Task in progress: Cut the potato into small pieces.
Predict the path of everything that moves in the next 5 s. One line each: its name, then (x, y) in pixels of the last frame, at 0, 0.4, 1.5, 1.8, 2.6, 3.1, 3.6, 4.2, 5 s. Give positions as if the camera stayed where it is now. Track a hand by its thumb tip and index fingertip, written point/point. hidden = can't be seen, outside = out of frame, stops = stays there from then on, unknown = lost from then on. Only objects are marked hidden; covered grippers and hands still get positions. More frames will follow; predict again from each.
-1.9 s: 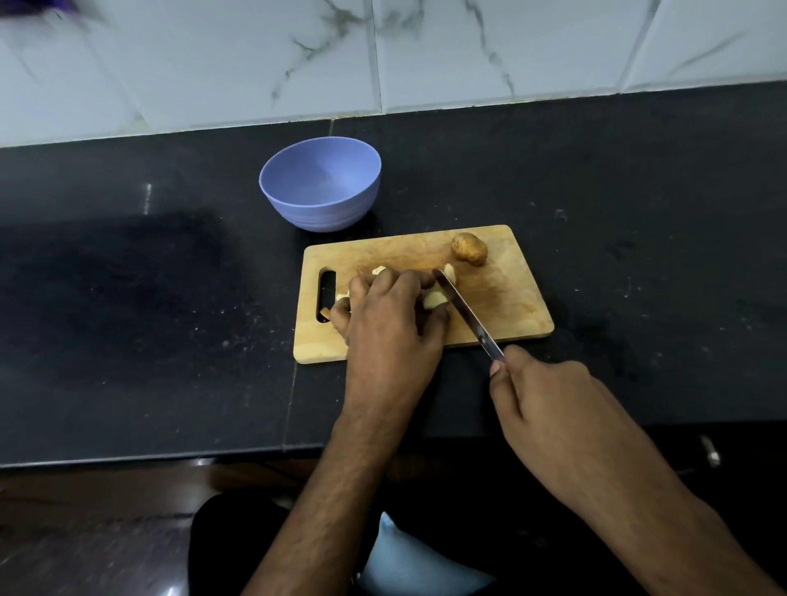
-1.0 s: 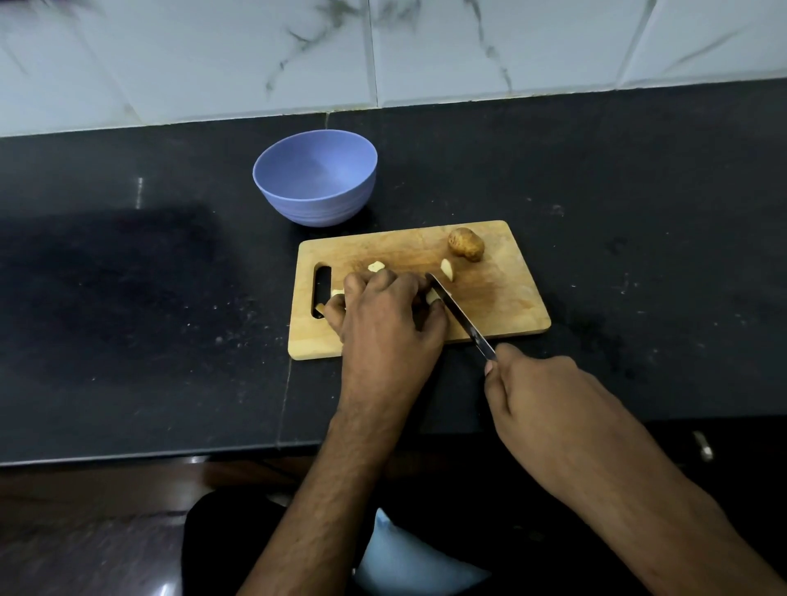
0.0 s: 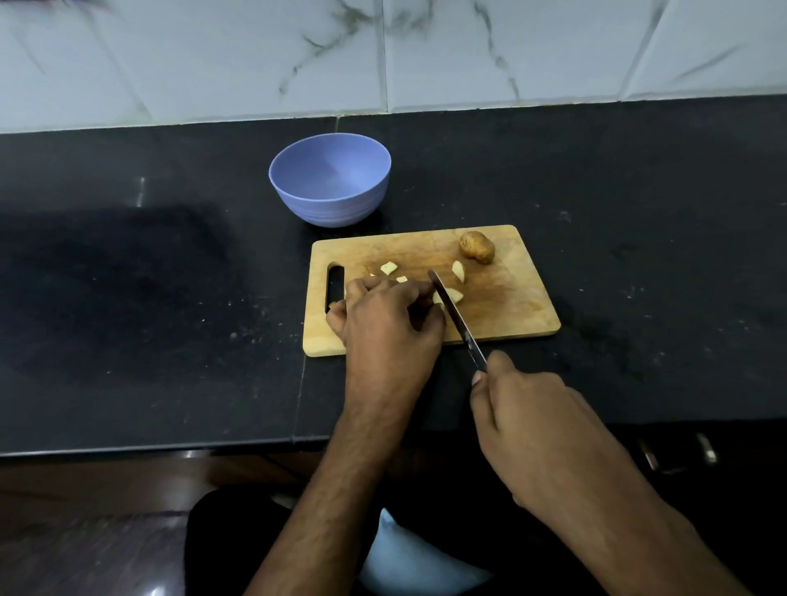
kitchen knife: (469, 339) (463, 339) (494, 349) (488, 353) (474, 334) (493, 329) (478, 338) (505, 343) (518, 333)
pale potato slice: (441, 296) (437, 300) (427, 299) (427, 300) (421, 296) hidden hidden hidden hidden
left hand: (439, 300)/(433, 277) (434, 305)/(436, 283) (426, 302)/(422, 291) (425, 306)/(423, 286) (418, 299)/(413, 291) (448, 298)/(445, 282) (436, 302)/(435, 287) (440, 298)/(432, 277) (470, 291)/(451, 280)
right hand: (474, 359)/(483, 383) (469, 361)/(479, 386) (505, 372)/(514, 402) (497, 375)/(509, 405) (479, 359)/(491, 384) (500, 353)/(504, 379) (488, 359)/(491, 380) (516, 368)/(535, 403) (528, 359)/(538, 388)

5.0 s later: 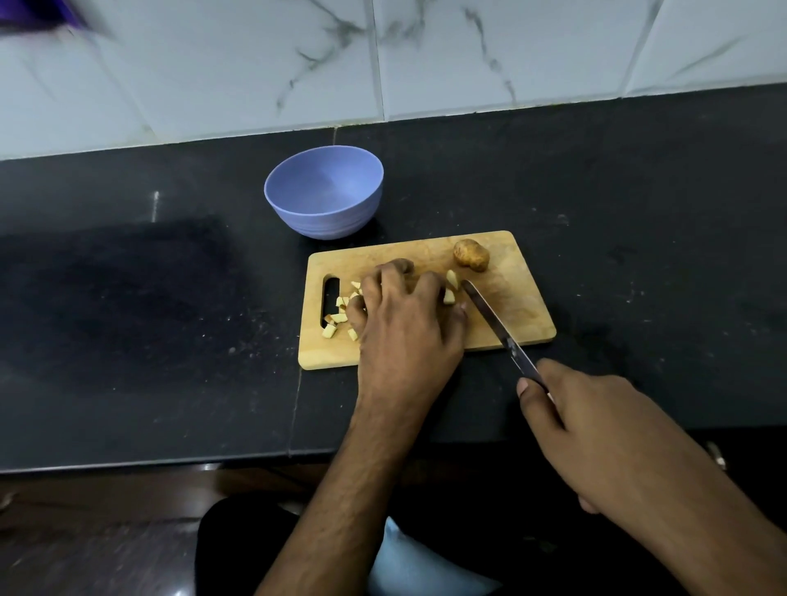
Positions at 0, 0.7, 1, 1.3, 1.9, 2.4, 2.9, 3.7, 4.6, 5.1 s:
kitchen knife: (509, 343) (492, 342) (490, 345) (498, 358) (513, 349) (520, 346) (520, 345) (500, 354) (505, 364) (500, 355)
pale potato wedge: (453, 279) (453, 279) (453, 279) (453, 279) (453, 279) (452, 279) (461, 303) (459, 307) (467, 310) (443, 312)
left hand: (463, 300)/(445, 290) (440, 301)/(440, 287) (436, 298)/(442, 288) (434, 299)/(429, 297) (442, 298)/(441, 296) (459, 283)/(444, 254) (475, 303)/(466, 280) (458, 309)/(455, 303) (436, 287)/(431, 295) (457, 311)/(441, 298)
right hand: (518, 370)/(531, 399) (499, 362)/(512, 386) (499, 367)/(511, 396) (511, 385)/(534, 421) (520, 375)/(538, 405) (526, 372)/(546, 406) (524, 375)/(544, 404) (506, 380)/(522, 408) (519, 386)/(533, 419) (511, 380)/(528, 411)

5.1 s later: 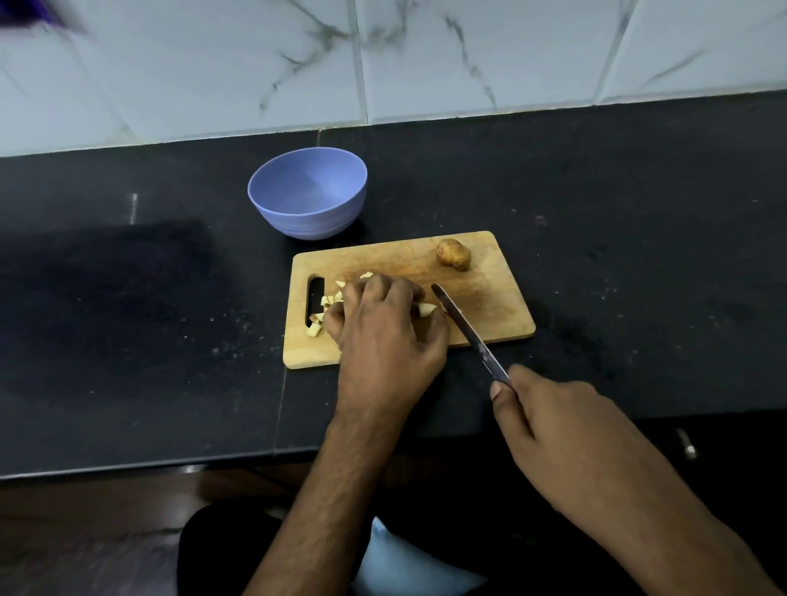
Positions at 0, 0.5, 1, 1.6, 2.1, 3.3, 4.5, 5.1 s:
kitchen knife: (482, 349) (467, 351) (466, 348) (471, 335) (493, 331) (502, 371) (508, 344) (511, 299)
pale potato wedge: (427, 310) (447, 309) (447, 309) (447, 309) (451, 305) hidden hidden hidden
left hand: (440, 308)/(424, 296) (421, 307)/(420, 301) (414, 305)/(415, 304) (408, 311)/(402, 285) (446, 303)/(441, 299) (438, 304)/(440, 300) (417, 301)/(416, 297) (467, 277)/(452, 252)
right hand: (492, 372)/(509, 403) (477, 373)/(492, 404) (474, 371)/(488, 401) (477, 357)/(483, 385) (500, 356)/(506, 381) (509, 389)/(527, 419) (514, 368)/(540, 402) (512, 325)/(516, 343)

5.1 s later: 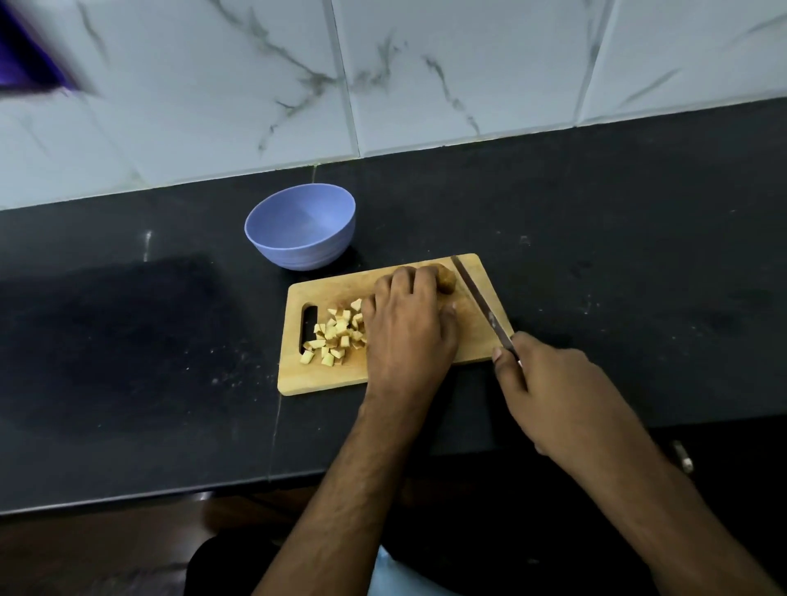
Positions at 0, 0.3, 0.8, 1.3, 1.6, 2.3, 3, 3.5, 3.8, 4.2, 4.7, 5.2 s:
kitchen knife: (492, 318) (493, 315) (492, 315) (490, 317) (477, 326) (481, 328) (468, 340) (473, 345) (483, 357) (487, 346) (477, 356) (479, 360)
small brown potato: (440, 279) (443, 273) (443, 304) (441, 301) (442, 303) (436, 304) (437, 310) (431, 310) (429, 312) (436, 313) (420, 327) (418, 329)
left hand: (451, 299)/(436, 276) (453, 278)/(444, 250) (464, 312)/(453, 286) (462, 315)/(442, 275) (455, 317)/(443, 276) (450, 314)/(440, 285) (434, 317)/(441, 297) (428, 311)/(434, 302) (438, 314)/(434, 297) (448, 322)/(439, 296) (448, 330)/(425, 311) (432, 333)/(429, 318)
right hand: (493, 344)/(500, 361) (500, 341)/(495, 352) (496, 336)/(491, 341) (496, 338)/(490, 344) (487, 348)/(486, 359) (487, 354)/(486, 368) (483, 367)/(485, 373) (491, 372)/(486, 363) (497, 380)/(507, 396) (496, 372)/(504, 396) (488, 376)/(499, 400) (490, 383)/(504, 407)

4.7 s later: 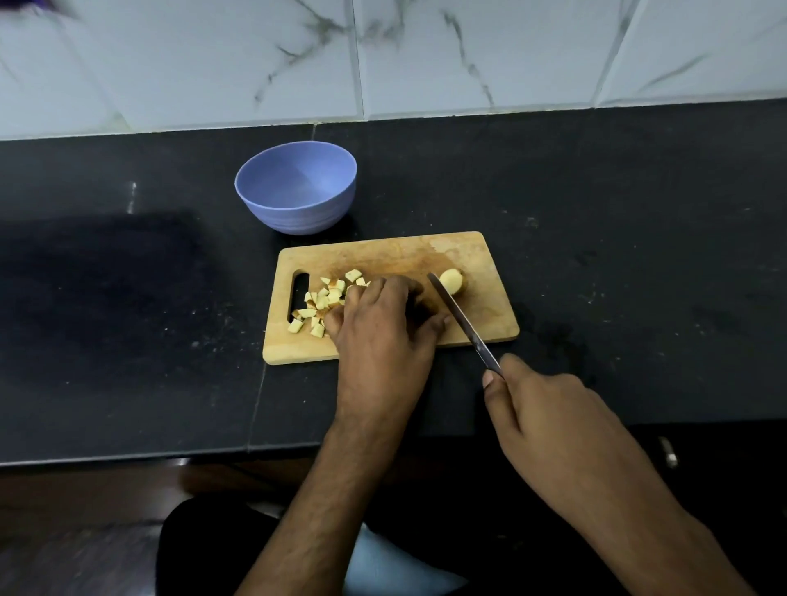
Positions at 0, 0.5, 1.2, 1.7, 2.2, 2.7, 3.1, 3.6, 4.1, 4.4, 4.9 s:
kitchen knife: (476, 339) (477, 343) (465, 345) (482, 372) (465, 356) (455, 353) (459, 360) (468, 384) (447, 365) (440, 351) (448, 374)
small brown potato: (417, 305) (415, 307) (426, 308) (423, 308) (414, 319) (421, 318) (418, 317) (411, 315) (412, 323) (412, 321) (404, 317)
left hand: (447, 309)/(424, 288) (429, 311)/(428, 295) (426, 310)/(430, 295) (433, 311)/(426, 303) (422, 317)/(422, 296) (415, 317)/(420, 302) (412, 320)/(422, 306) (411, 321)/(413, 306) (400, 320)/(408, 303) (395, 326)/(410, 305) (403, 319)/(406, 299)
right hand: (486, 361)/(494, 386) (488, 368)/(499, 394) (478, 365)/(482, 386) (494, 396)/(506, 429) (479, 383)/(489, 415) (465, 379)/(475, 409) (465, 378)/(476, 400) (480, 408)/(493, 441) (456, 390)/(467, 418) (446, 368)/(456, 390) (457, 399)/(477, 434)

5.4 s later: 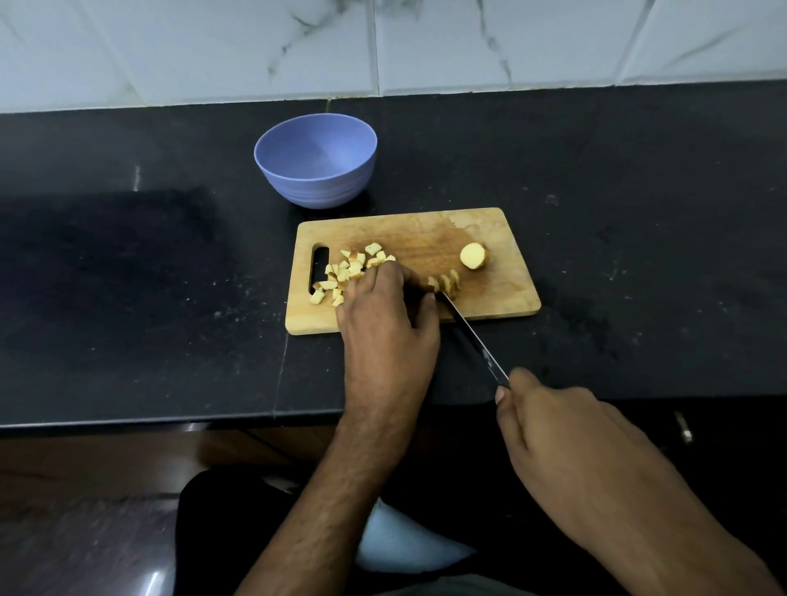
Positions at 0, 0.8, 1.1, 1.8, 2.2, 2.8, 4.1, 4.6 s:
kitchen knife: (484, 350) (478, 337) (488, 341) (483, 342) (485, 335) (486, 337) (476, 329) (468, 328)
left hand: (431, 292)/(422, 283) (426, 294)/(434, 281) (415, 295)/(429, 276) (429, 291)/(430, 281) (448, 295)/(435, 283) (442, 299)/(433, 262) (433, 296)/(433, 274) (432, 298)/(434, 277)
right hand: (495, 372)/(507, 401) (488, 359)/(502, 393) (499, 361)/(512, 393) (490, 362)/(508, 396) (490, 358)/(510, 391) (493, 360)/(510, 393) (484, 349)/(494, 379) (476, 341)/(485, 365)

